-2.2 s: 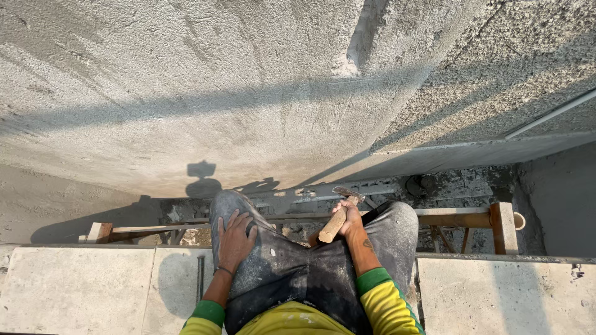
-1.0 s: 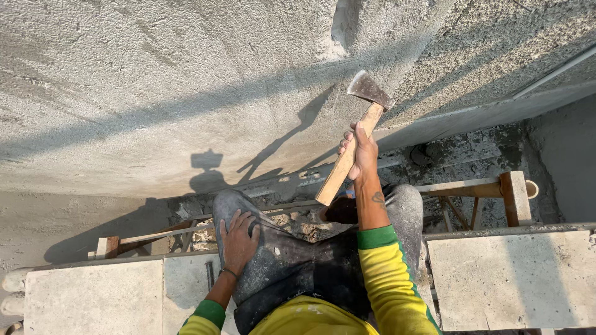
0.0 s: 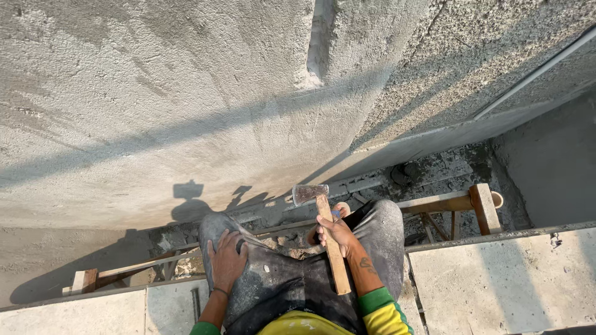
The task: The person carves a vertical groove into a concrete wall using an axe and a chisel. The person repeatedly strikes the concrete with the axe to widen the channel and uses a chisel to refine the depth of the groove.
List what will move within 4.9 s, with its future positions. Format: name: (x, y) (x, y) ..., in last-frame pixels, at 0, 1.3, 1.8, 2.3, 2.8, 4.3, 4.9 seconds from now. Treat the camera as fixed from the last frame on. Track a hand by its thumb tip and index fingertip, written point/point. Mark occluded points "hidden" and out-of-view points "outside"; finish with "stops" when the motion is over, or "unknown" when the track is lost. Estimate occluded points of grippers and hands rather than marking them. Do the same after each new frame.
axe with wooden handle: (329, 233) (351, 173) (337, 217) (365, 165) (376, 152) (383, 153) (393, 132)
right hand: (319, 218)/(320, 221) (343, 171)/(347, 171) (334, 196)/(334, 201) (353, 164)/(367, 156) (363, 147)/(380, 138) (367, 151)/(381, 150) (379, 131)/(392, 129)

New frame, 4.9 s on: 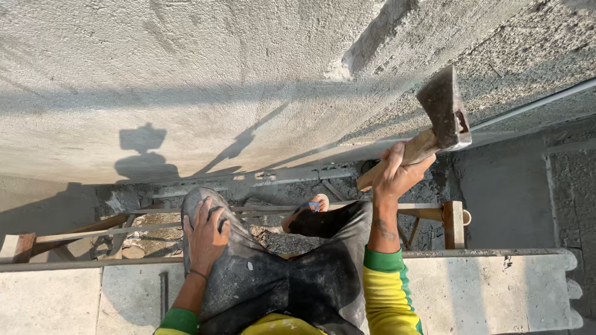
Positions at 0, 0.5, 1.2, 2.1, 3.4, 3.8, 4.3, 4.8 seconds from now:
axe with wooden handle: (415, 149) (337, 188) (342, 163) (395, 181) (347, 153) (321, 169) (318, 198) (402, 178)
left hand: (227, 223)/(222, 210) (230, 227)/(224, 214) (318, 219)/(305, 185) (211, 244)/(186, 226) (210, 244)/(189, 224) (202, 237)/(184, 217) (206, 240)/(195, 220) (200, 243)/(190, 224)
right hand: (403, 145)/(414, 145) (331, 184)/(341, 183) (330, 161)/(336, 160) (365, 165)/(381, 159) (336, 150)/(344, 149) (312, 157)/(319, 159) (314, 190)/(317, 186) (406, 176)/(409, 165)

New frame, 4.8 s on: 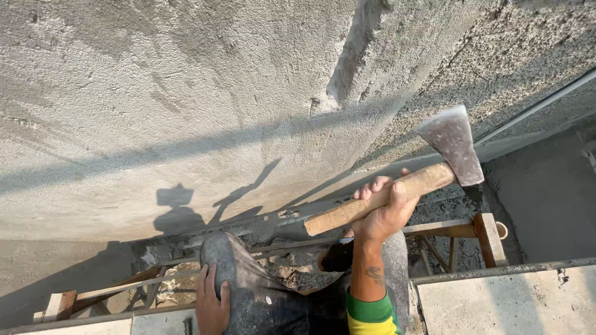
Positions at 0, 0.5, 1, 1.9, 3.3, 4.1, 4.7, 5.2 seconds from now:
axe with wooden handle: (399, 188) (385, 185) (368, 174) (347, 185) (324, 164) (383, 154) (438, 157) (431, 167)
left hand: (225, 282)/(213, 265) (222, 284)/(211, 269) (222, 282)/(212, 266) (225, 283)/(215, 268) (226, 280)/(216, 265) (220, 280)/(208, 265) (233, 298)/(219, 285) (235, 295)/(219, 284)
right hand: (400, 185)/(403, 173) (380, 180)/(392, 172) (361, 168)/(364, 166) (340, 176)/(343, 176) (325, 160)/(339, 153) (372, 153)/(386, 145) (399, 147)/(403, 143) (379, 146)/(389, 136)

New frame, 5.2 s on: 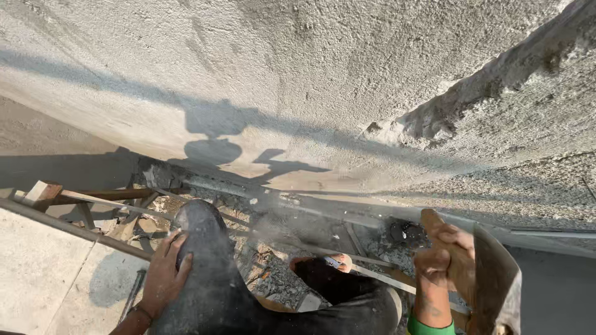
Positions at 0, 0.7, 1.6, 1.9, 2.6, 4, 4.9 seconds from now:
axe with wooden handle: (466, 270) (411, 188) (433, 227) (404, 188) (333, 276) (361, 215) (355, 219)
left hand: (191, 255)/(184, 235) (218, 294)/(222, 267) (209, 245)/(213, 225) (205, 235)/(208, 215) (163, 180)/(151, 157) (316, 254)/(337, 211) (308, 250)/(327, 208)
right hand: (423, 206)/(442, 202) (399, 190)/(419, 179) (418, 222)/(442, 221) (395, 193)/(414, 194) (345, 253)/(345, 256) (357, 212)/(359, 208) (355, 215)/(354, 207)

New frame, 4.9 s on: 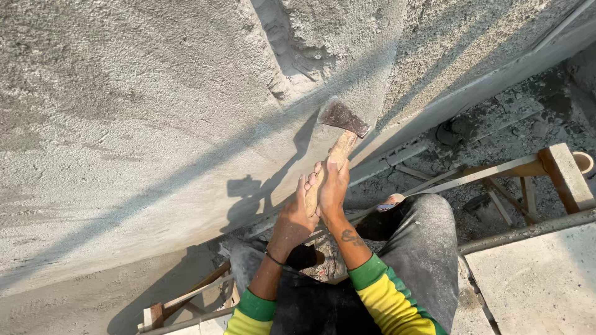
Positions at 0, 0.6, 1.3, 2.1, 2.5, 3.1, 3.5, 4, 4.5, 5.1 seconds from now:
axe with wooden handle: (332, 160) (351, 161) (322, 162) (321, 156) (377, 186) (329, 133) (338, 143) (404, 171) (407, 160) (368, 167)
left hand: (319, 208)/(301, 170) (320, 208)/(309, 178) (324, 209)/(306, 185) (268, 271)/(261, 257) (269, 268)/(263, 255) (274, 273)/(269, 260) (275, 276)/(270, 263) (273, 273)/(268, 260) (271, 268)/(266, 255) (276, 267)/(270, 255)
right hand: (332, 158)/(330, 153) (343, 166)/(347, 159) (316, 158)/(317, 160) (312, 147)/(321, 140) (355, 174)/(368, 156) (318, 137)/(331, 130) (327, 149)/(346, 136) (364, 170)/(387, 153) (381, 170)/(420, 150) (342, 163)/(375, 149)

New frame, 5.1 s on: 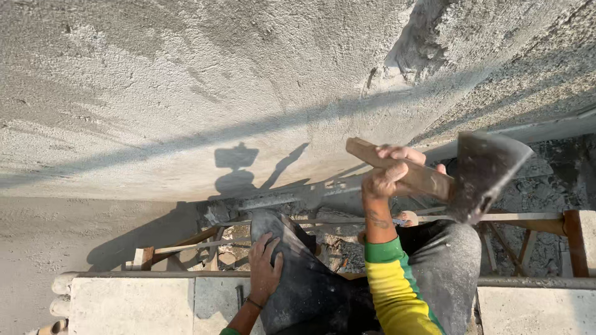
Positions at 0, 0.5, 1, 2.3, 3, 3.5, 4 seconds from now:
axe with wooden handle: (425, 179) (387, 152) (391, 227) (445, 206) (387, 160) (407, 175) (375, 158)
left hand: (280, 253)/(277, 240) (276, 260)/(273, 246) (278, 252)/(275, 238) (280, 266)/(277, 255) (286, 266)/(281, 256) (280, 256)/(275, 244) (286, 257)/(282, 245)
right hand: (400, 168)/(436, 165) (383, 168)/(409, 161) (392, 209)/(391, 211) (412, 192)/(432, 200) (379, 166)/(379, 167) (385, 182)/(389, 182) (362, 163)/(362, 160)

